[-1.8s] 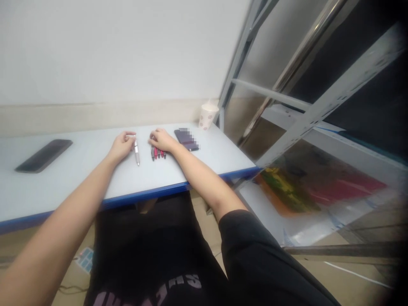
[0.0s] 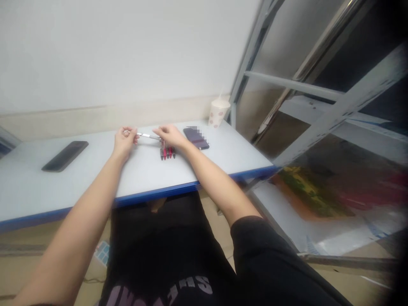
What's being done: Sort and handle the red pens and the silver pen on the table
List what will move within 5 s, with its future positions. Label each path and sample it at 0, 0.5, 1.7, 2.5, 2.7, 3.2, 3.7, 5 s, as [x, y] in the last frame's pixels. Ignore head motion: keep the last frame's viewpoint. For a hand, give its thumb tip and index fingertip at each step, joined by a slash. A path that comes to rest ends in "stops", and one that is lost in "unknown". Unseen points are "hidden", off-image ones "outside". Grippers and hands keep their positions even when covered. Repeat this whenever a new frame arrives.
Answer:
silver-white pen: [146, 135] [148, 132] [153, 137] [152, 135] [154, 134] [155, 132] [155, 131] [152, 133]
left hand: [139, 126]/[131, 130] [147, 134]/[140, 133] [148, 136]/[149, 142] [146, 133]/[147, 143] [147, 133]/[146, 145] [151, 138]/[149, 142] [150, 137]/[149, 142] [147, 133]/[148, 140]
right hand: [150, 131]/[161, 137] [156, 122]/[166, 134] [158, 136]/[161, 136] [158, 133]/[162, 134] [160, 133]/[163, 131] [165, 121]/[166, 121] [169, 118]/[169, 119] [160, 131]/[160, 129]

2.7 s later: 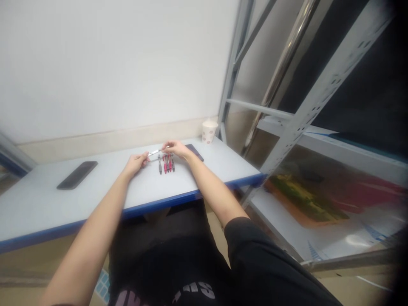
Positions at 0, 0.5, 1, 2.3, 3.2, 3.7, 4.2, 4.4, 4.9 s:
silver-white pen: [156, 152] [156, 150] [157, 150] [154, 151] [151, 152] [146, 151] stops
left hand: [150, 151]/[149, 162] [154, 156]/[152, 159] [152, 155]/[151, 159] [149, 152]/[150, 158] [146, 149]/[143, 151] [142, 145]/[136, 152] [140, 146]/[135, 150] [140, 146]/[137, 149] [141, 146]/[138, 149]
right hand: [161, 151]/[164, 149] [165, 141]/[165, 140] [168, 138]/[168, 139] [160, 149]/[161, 148] [155, 148]/[161, 157] [154, 153]/[159, 157] [156, 149]/[157, 151] [155, 148]/[157, 153] [154, 154]/[157, 151]

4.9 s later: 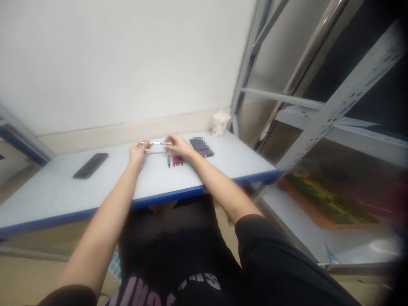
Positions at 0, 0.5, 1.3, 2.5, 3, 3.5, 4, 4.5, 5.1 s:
silver-white pen: [156, 143] [155, 144] [152, 146] [158, 160] [158, 164] [159, 161] [155, 161] stops
gray pen: [182, 161] [182, 161] hidden hidden hidden [178, 158] [173, 160] stops
gray pen: [169, 160] [169, 160] [169, 160] [169, 160] [169, 160] [169, 160] [169, 160] [160, 163] [159, 162]
red pen: [174, 160] [174, 160] [174, 160] [174, 160] [174, 160] [174, 160] [169, 159] [163, 163] [162, 162]
red pen: [177, 161] [177, 161] [177, 161] [177, 161] [177, 161] [177, 161] [172, 159] [167, 161] [167, 160]
red pen: [179, 161] [179, 161] [179, 161] [179, 161] [179, 161] [179, 161] [174, 159] [169, 162] [170, 160]
left hand: [150, 139]/[147, 142] [152, 140]/[146, 143] [156, 143]/[144, 135] [161, 153]/[159, 149] [160, 155]/[161, 153] [159, 153]/[159, 150] [158, 151]/[156, 150] [157, 151]/[157, 151] [152, 150]/[153, 150]
right hand: [163, 147]/[165, 144] [163, 147]/[167, 146] [158, 153]/[163, 154] unknown

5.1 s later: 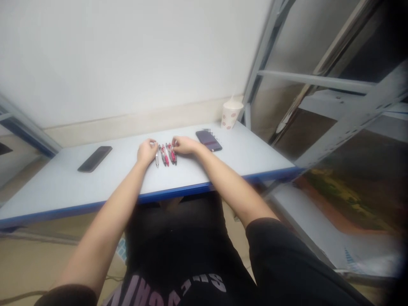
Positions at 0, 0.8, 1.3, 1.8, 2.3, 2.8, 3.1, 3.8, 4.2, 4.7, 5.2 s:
gray pen: [175, 156] [174, 155] [175, 159] [177, 156] [177, 150] [168, 149] [170, 145] [170, 139] [169, 142] stops
left hand: [156, 144]/[156, 143] [155, 145]/[154, 143] [161, 146]/[161, 144] [161, 146]/[163, 145] [162, 145]/[163, 145] [163, 144]/[164, 146] [163, 144]/[164, 146] [163, 140]/[163, 144] [164, 141]/[161, 150] [163, 141]/[159, 152] [162, 141]/[158, 152]
right hand: [175, 150]/[173, 146] [168, 147]/[167, 143] [169, 162]/[168, 148] [177, 155]/[182, 157] [173, 150]/[179, 155] [169, 152]/[174, 156] [170, 149]/[173, 150] [170, 134]/[171, 144] [168, 138]/[176, 145] [169, 143]/[171, 142] [170, 142]/[174, 140]

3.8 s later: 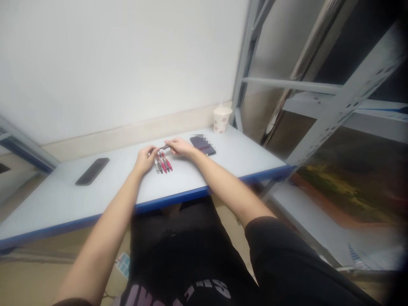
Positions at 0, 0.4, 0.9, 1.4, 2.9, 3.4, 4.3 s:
left hand: [158, 149]/[159, 152] [159, 149]/[157, 158] [157, 149]/[154, 160] [157, 149]/[154, 161] [158, 150]/[156, 153] stops
right hand: [164, 142]/[166, 152] [162, 146]/[171, 153] [164, 151]/[166, 150] [165, 150]/[169, 147] [176, 133]/[177, 132] stops

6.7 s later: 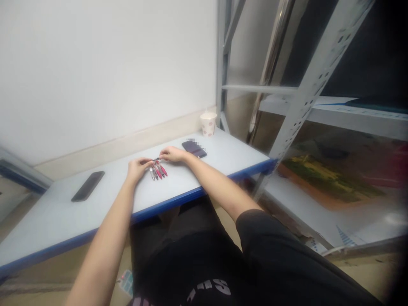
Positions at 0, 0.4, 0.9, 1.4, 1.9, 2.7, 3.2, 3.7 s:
gray pen: [156, 159] [153, 154] [145, 158] [145, 158] [146, 159] [155, 154] [168, 157] [167, 160]
left hand: [154, 161]/[151, 160] [139, 148]/[142, 153] [133, 147]/[139, 153] [133, 152]/[138, 154] [131, 149]/[138, 154] [152, 152]/[154, 157] [164, 166]/[164, 164] [163, 164]/[161, 166]
right hand: [160, 157]/[162, 159] [158, 156]/[158, 154] [152, 163]/[154, 162] [154, 161]/[154, 161] [149, 161]/[151, 162] [153, 154]/[153, 148] [166, 154]/[161, 146] [165, 156]/[162, 149]

